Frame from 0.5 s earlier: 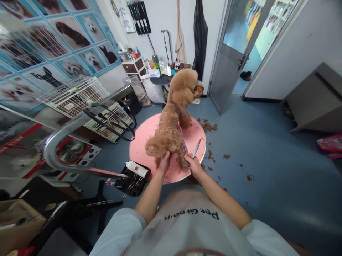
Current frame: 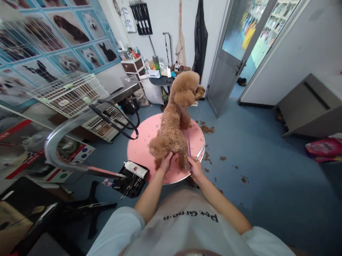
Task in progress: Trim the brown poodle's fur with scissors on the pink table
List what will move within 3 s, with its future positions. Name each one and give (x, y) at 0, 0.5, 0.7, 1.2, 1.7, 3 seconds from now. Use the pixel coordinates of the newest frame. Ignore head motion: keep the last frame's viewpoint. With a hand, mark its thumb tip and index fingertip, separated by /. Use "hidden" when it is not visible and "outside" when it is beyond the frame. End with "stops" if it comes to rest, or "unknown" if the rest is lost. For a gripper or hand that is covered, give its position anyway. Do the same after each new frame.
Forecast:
silver grooming scissors: (198, 156) (206, 155) (209, 154) (196, 154) (181, 151) (183, 153)
purple grooming comb: (190, 149) (196, 146) (198, 145) stops

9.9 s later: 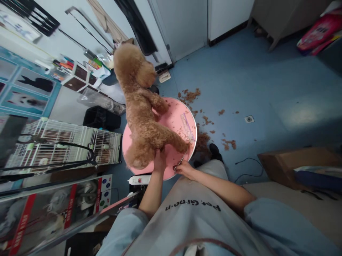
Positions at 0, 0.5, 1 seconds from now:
silver grooming scissors: (178, 165) (187, 130) hidden
right hand: (174, 168)/(176, 164) (188, 135)/(192, 134) unknown

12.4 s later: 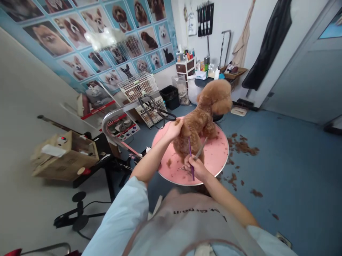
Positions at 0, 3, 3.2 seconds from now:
silver grooming scissors: (198, 153) (212, 159) (222, 157)
purple grooming comb: (191, 156) (213, 171) (210, 168)
brown poodle: (199, 121) (193, 128) (193, 128)
left hand: (183, 119)/(184, 124) (194, 146)/(192, 145) (189, 150)/(190, 151)
right hand: (188, 157)/(188, 161) (209, 161)/(212, 168) (214, 157)/(212, 161)

